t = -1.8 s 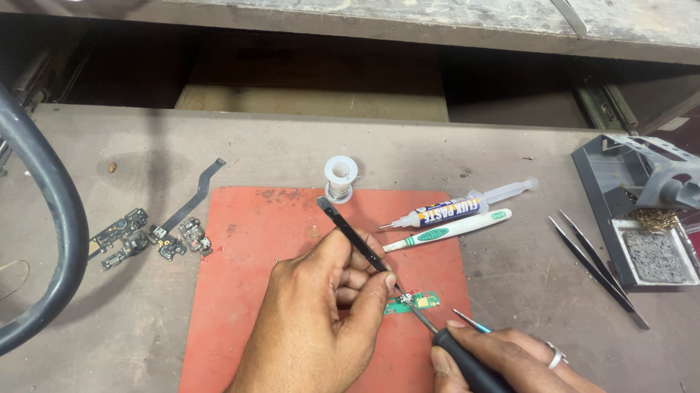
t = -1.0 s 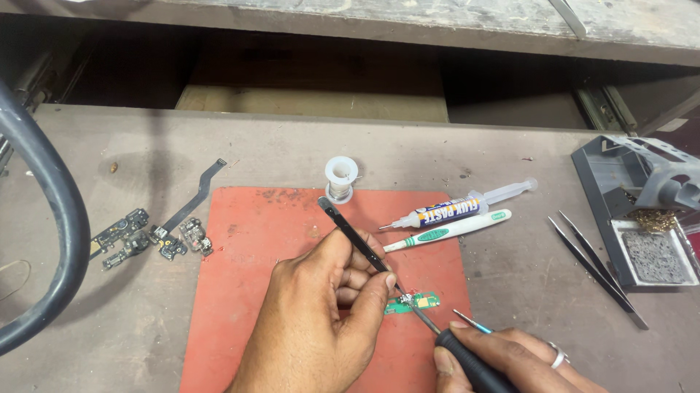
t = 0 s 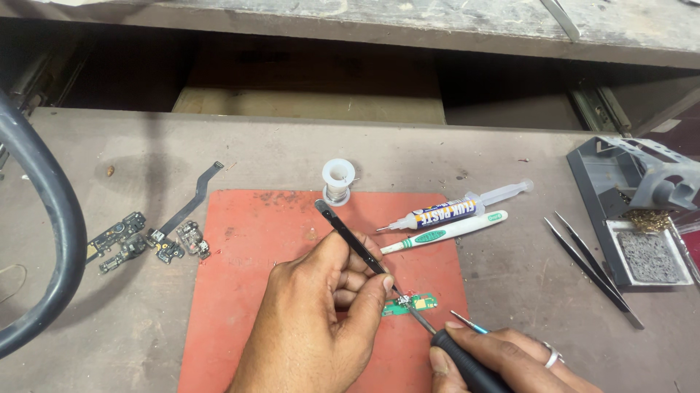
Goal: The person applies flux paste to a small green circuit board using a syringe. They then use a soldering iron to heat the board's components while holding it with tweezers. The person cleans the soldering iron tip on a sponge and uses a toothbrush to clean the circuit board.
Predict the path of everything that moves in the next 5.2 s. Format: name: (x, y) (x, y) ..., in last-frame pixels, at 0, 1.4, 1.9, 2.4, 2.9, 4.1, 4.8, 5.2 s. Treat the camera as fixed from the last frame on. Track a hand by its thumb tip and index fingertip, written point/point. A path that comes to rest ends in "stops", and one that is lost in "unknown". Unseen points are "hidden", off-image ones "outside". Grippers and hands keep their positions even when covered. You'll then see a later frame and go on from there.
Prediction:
black tweezers: (355, 245) (354, 242) (354, 242) (356, 243) (355, 243) (349, 243) (410, 235) (406, 226)
soldering iron with dark blue handle: (464, 360) (472, 370) (471, 370) (469, 370) (468, 369) (488, 375) (552, 355) (550, 360)
left hand: (379, 280)/(371, 276) (376, 279)/(376, 261) (374, 281)/(374, 265) (375, 280)/(375, 265) (376, 281)/(376, 268) (376, 280)/(374, 259) (391, 268)/(395, 280) (418, 259)/(396, 259)
right hand: (443, 340)/(461, 320) (437, 353)/(458, 330) (437, 352)/(457, 329) (434, 353)/(454, 330) (434, 352)/(454, 331) (454, 356)/(475, 336) (519, 339)/(527, 317) (517, 342)/(527, 318)

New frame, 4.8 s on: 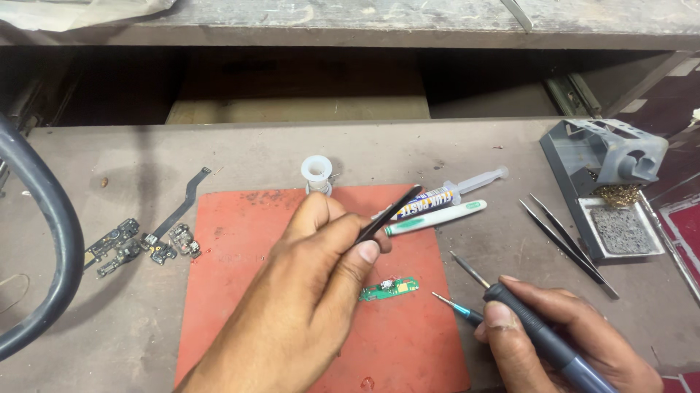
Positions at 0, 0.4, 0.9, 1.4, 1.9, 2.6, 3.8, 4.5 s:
black tweezers: (383, 218) (380, 211) (391, 226) (388, 228) (338, 234) (329, 340) (354, 239) (372, 247)
soldering iron with dark blue handle: (529, 324) (526, 328) (522, 328) (520, 328) stops
small green circuit board: (389, 288) (389, 288) (398, 287) (397, 286) (369, 285) (369, 285) (382, 277) (381, 281)
left hand: (365, 250)/(372, 262) (393, 241)/(372, 243) (415, 253)/(409, 240) (407, 253)/(400, 245) (364, 252)/(351, 248) (342, 319)/(335, 312) (350, 275)/(345, 257) (369, 284)/(372, 264)
right hand: (499, 312)/(505, 291) (495, 314)/(503, 291) (487, 316)/(499, 290) (485, 316)/(496, 289) stops

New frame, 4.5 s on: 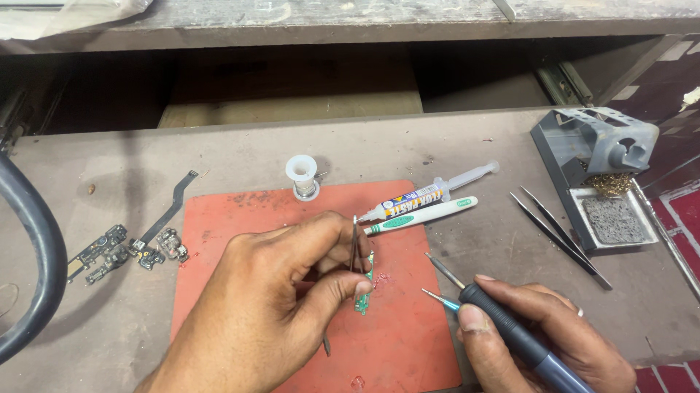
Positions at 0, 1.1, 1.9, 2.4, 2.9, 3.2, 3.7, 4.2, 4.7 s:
black tweezers: (355, 249) (359, 248) (380, 252) (409, 237) (350, 269) (365, 271) (339, 225) (308, 252) (321, 258)
small green circuit board: (365, 284) (365, 290) (334, 281) (359, 277) (371, 279) (383, 277) (372, 280) stops
left hand: (353, 286)/(356, 266) (355, 283)/(356, 265) (392, 292)/(365, 265) (424, 273)/(394, 247) (336, 290)/(347, 264) (357, 288)/(359, 269) (353, 239)/(355, 237) (322, 272)/(323, 249) (335, 269)/(333, 258)

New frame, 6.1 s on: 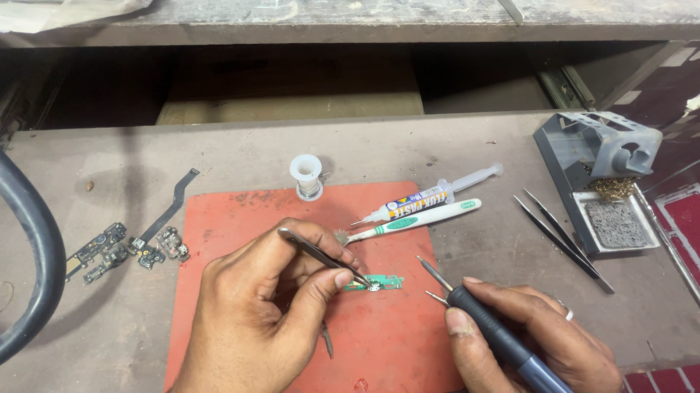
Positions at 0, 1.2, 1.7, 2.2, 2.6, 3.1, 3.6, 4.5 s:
black tweezers: (323, 257) (371, 249) (378, 255) (377, 281) (381, 287) (349, 238) (323, 271) (336, 254)
small green circuit board: (374, 283) (376, 255) (380, 263) (383, 272) (386, 280) (381, 283) stops
left hand: (334, 272)/(335, 261) (351, 270)/(349, 254) (349, 282)/(347, 267) (359, 291)/(367, 262) (365, 300)/(371, 278) (343, 264)/(359, 241) (329, 296)/(330, 271) (354, 273)/(352, 262)

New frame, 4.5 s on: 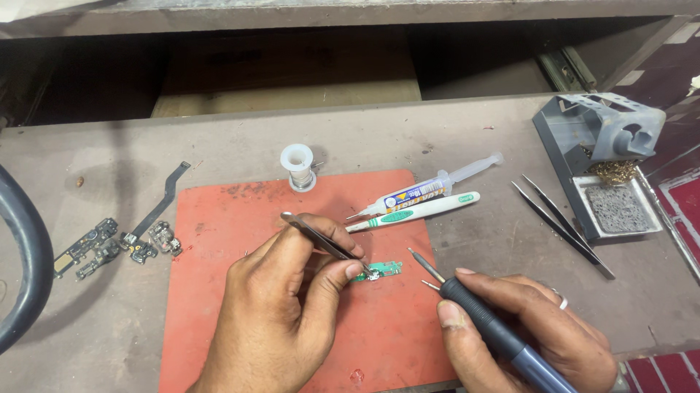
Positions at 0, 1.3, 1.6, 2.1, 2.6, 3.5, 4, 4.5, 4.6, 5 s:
soldering iron with dark blue handle: (490, 325) (436, 339) stops
right hand: (451, 303)/(468, 275) (407, 325)/(425, 302) (409, 325)/(427, 305) (407, 326)/(424, 306) (405, 329)/(423, 306) (409, 320)/(426, 300) stops

